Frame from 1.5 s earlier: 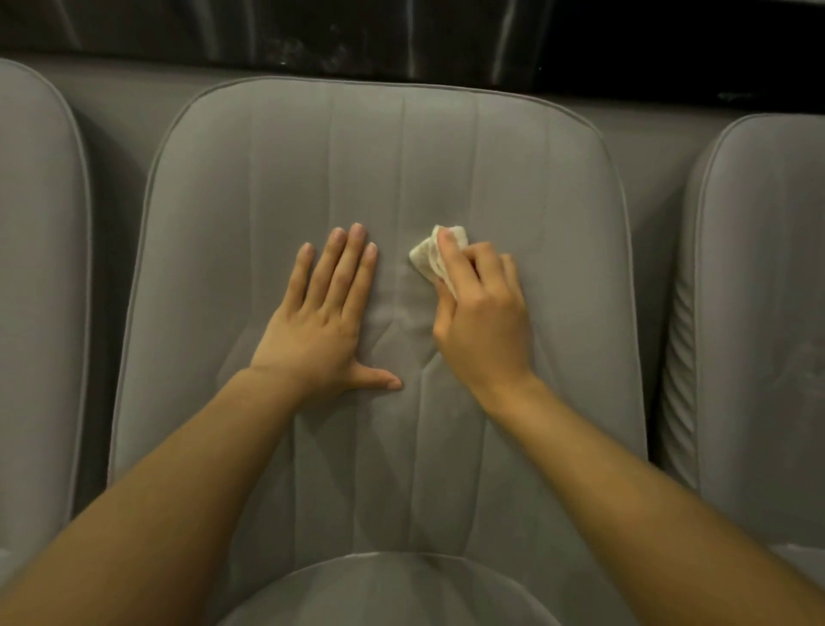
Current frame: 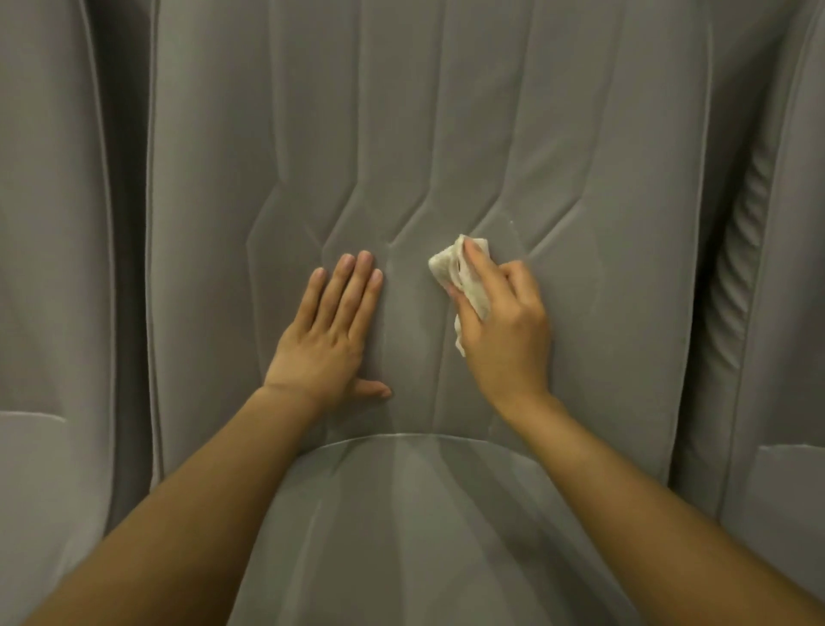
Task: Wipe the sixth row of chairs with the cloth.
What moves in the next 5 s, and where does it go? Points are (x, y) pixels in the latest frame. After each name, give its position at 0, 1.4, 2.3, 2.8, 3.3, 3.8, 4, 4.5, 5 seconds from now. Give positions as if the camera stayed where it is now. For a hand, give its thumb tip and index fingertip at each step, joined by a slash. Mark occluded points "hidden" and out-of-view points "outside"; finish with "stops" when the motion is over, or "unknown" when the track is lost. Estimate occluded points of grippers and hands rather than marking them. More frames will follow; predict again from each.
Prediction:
small white cloth: (458, 271) (417, 382) (424, 398) (556, 157) (595, 64) outside (620, 26) outside (618, 41)
left hand: (387, 388)/(383, 269) (385, 389)/(382, 283) (394, 387)/(362, 271) (399, 384)/(366, 283) (490, 230)/(472, 23) (530, 202)/outside (530, 205)/outside (536, 202)/outside (536, 203)/outside
right hand: (458, 286)/(469, 238) (410, 388)/(424, 364) (425, 407)/(428, 396) (542, 151)/(570, 158) (581, 62)/(611, 60) outside (613, 15)/outside outside (608, 46)/(640, 13)

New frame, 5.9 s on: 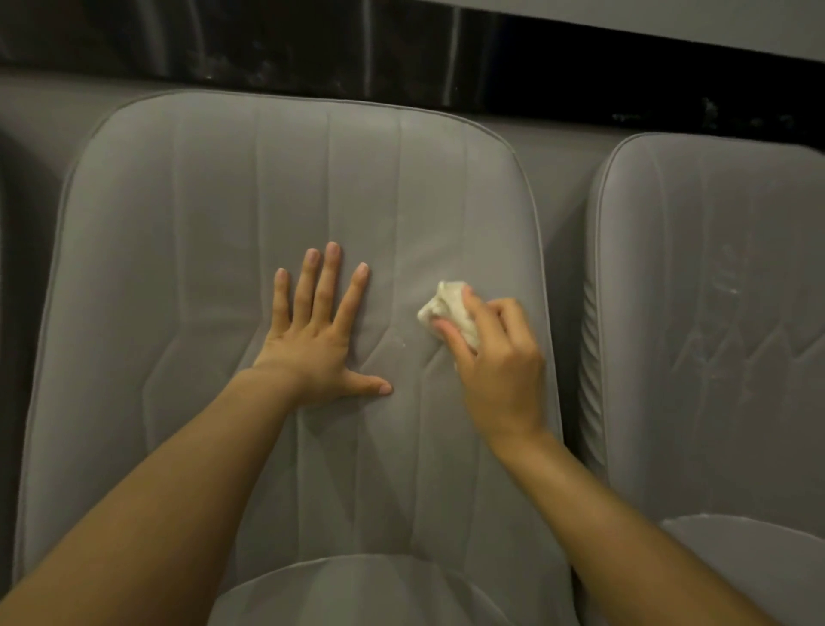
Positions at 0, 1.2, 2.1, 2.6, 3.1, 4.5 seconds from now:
small white cloth: (449, 310) (477, 343) (420, 522) (452, 555) (632, 414) outside
left hand: (399, 388)/(355, 252) (376, 480)/(346, 352) (358, 515)/(331, 393) (346, 573)/(341, 456) (464, 485)/(450, 348) outside
right hand: (439, 315)/(464, 292) (459, 351)/(490, 331) (407, 537)/(424, 508) (435, 557)/(446, 516) (625, 405)/(618, 379) outside

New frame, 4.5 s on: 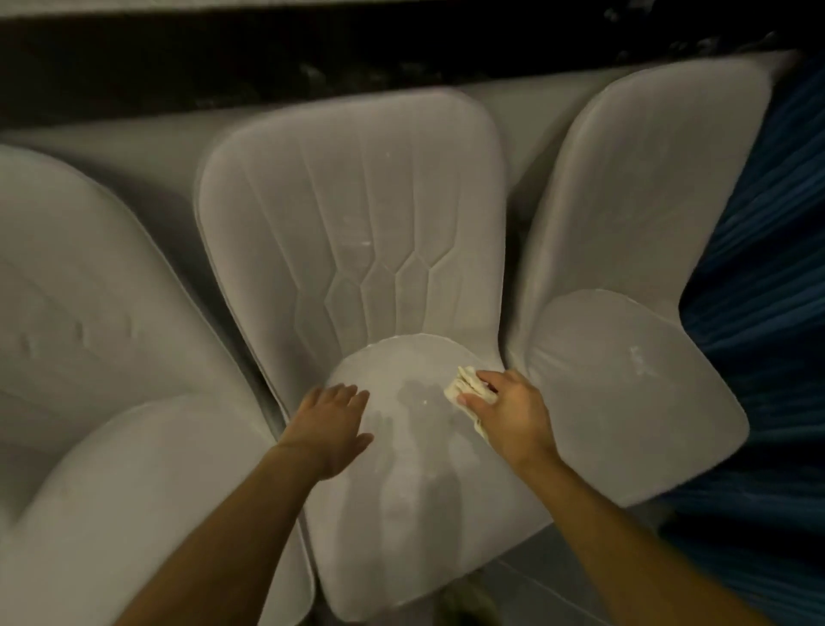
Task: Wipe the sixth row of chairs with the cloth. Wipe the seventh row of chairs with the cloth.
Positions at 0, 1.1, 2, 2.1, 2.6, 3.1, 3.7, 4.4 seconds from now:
small white cloth: (469, 390) (457, 387) (388, 389) (409, 358) (352, 367) (355, 355) (371, 356) (424, 356)
left hand: (375, 426)/(368, 378) (395, 512)/(371, 432) (386, 470)/(338, 403) (387, 469)/(338, 402) (386, 471)/(337, 404) (384, 473)/(337, 404) (369, 470)/(318, 428) (370, 467)/(319, 427)
right hand: (462, 390)/(473, 370) (457, 388)/(467, 382) (391, 391)/(388, 376) (410, 360)/(415, 349) (352, 363)/(353, 351) (356, 353)/(360, 343) (371, 356)/(372, 344) (425, 356)/(430, 344)

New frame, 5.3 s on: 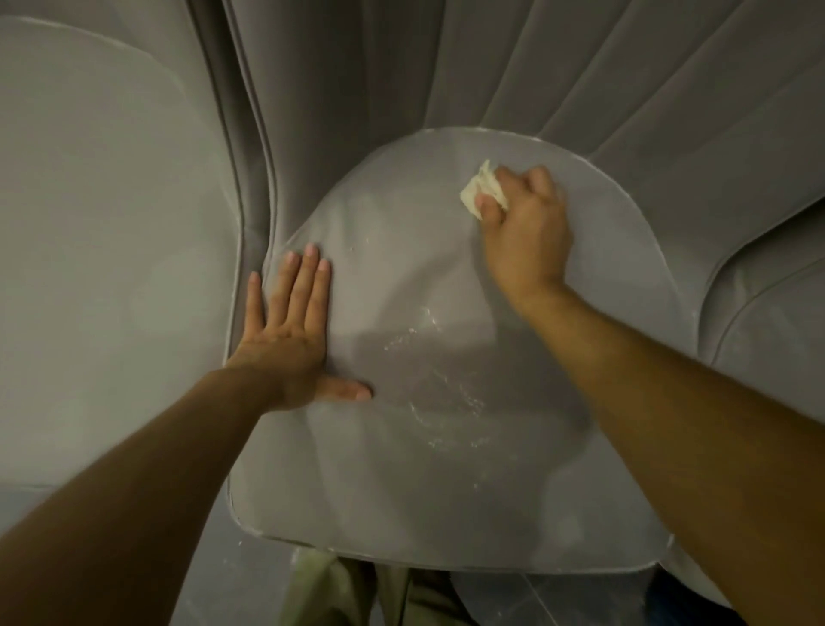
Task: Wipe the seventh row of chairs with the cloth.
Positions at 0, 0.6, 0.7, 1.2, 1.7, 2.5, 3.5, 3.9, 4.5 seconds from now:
small white cloth: (483, 191) (361, 201) (340, 254) (486, 287) (409, 363) (570, 411) (428, 440) (333, 417) (325, 380)
left hand: (385, 395)/(320, 246) (339, 412)/(279, 269) (336, 410)/(277, 269) (380, 469)/(340, 310) (380, 477)/(349, 312) (429, 544)/(382, 382) (381, 556)/(352, 393) (324, 556)/(287, 387) (287, 547)/(241, 382)
right hand: (489, 196)/(495, 171) (362, 199)/(362, 165) (344, 254)/(331, 221) (487, 290)/(492, 253) (415, 370)/(418, 333) (567, 410)/(587, 385) (432, 445)/(453, 417) (331, 430)/(357, 405) (333, 387)/(331, 350)

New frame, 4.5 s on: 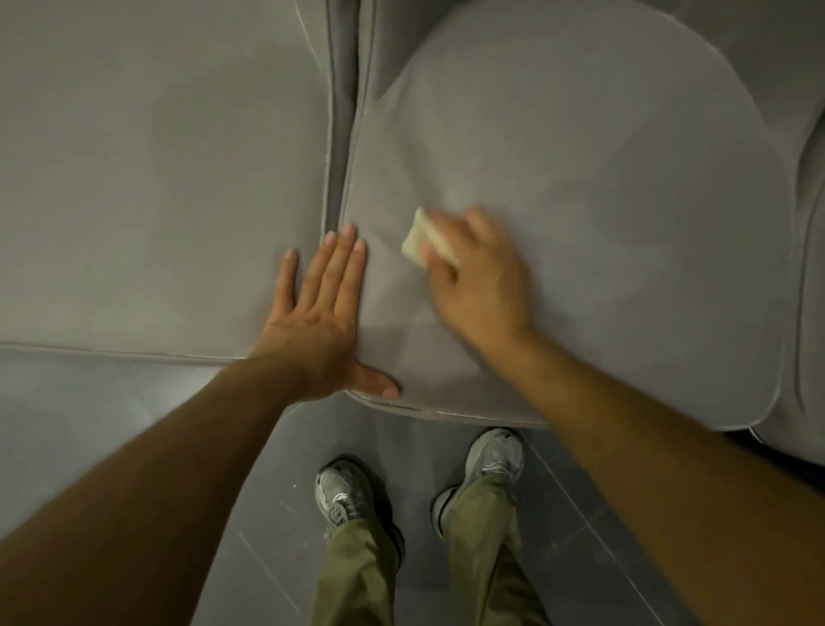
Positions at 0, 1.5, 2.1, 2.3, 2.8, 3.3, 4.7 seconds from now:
small white cloth: (427, 240) (524, 222) (380, 390) (410, 312) (480, 295) (671, 305) (630, 141)
left hand: (413, 390)/(355, 226) (507, 349)/(462, 193) (364, 435)/(350, 273) (346, 439)/(329, 275) (362, 449)/(336, 280) (508, 433)/(480, 265) (581, 282)/(536, 127)
right hand: (437, 245)/(431, 209) (532, 223)/(532, 185) (389, 396)/(390, 359) (419, 318)/(429, 288) (476, 303)/(501, 273) (680, 303)/(706, 279) (638, 140)/(646, 119)

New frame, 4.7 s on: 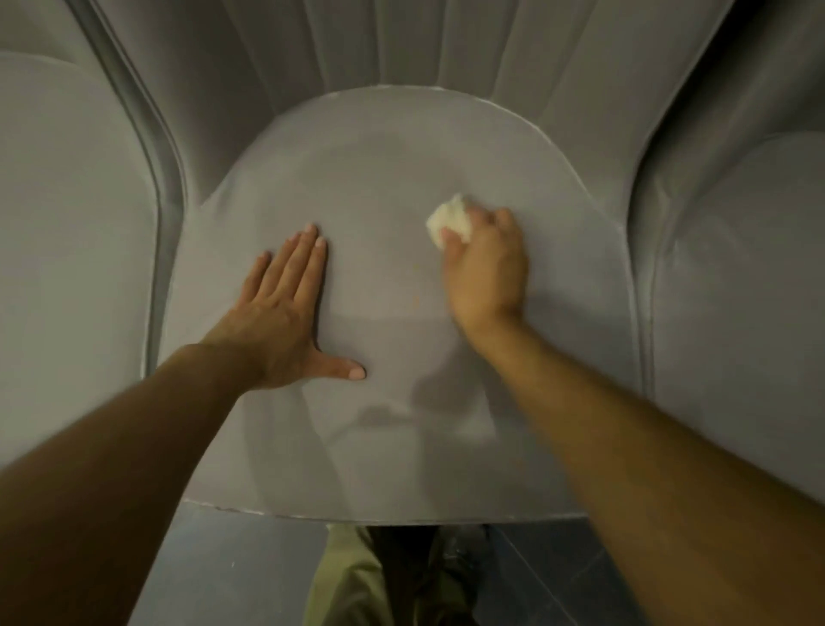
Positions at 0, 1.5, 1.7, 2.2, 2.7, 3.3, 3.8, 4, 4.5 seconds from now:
small white cloth: (449, 222) outside outside outside outside hidden hidden hidden hidden
left hand: (373, 374)/(324, 226) (282, 123)/(150, 0) (281, 122)/(144, 8) (259, 39)/outside outside unknown
right hand: (449, 222)/(464, 200) outside (224, 5)/outside outside unknown

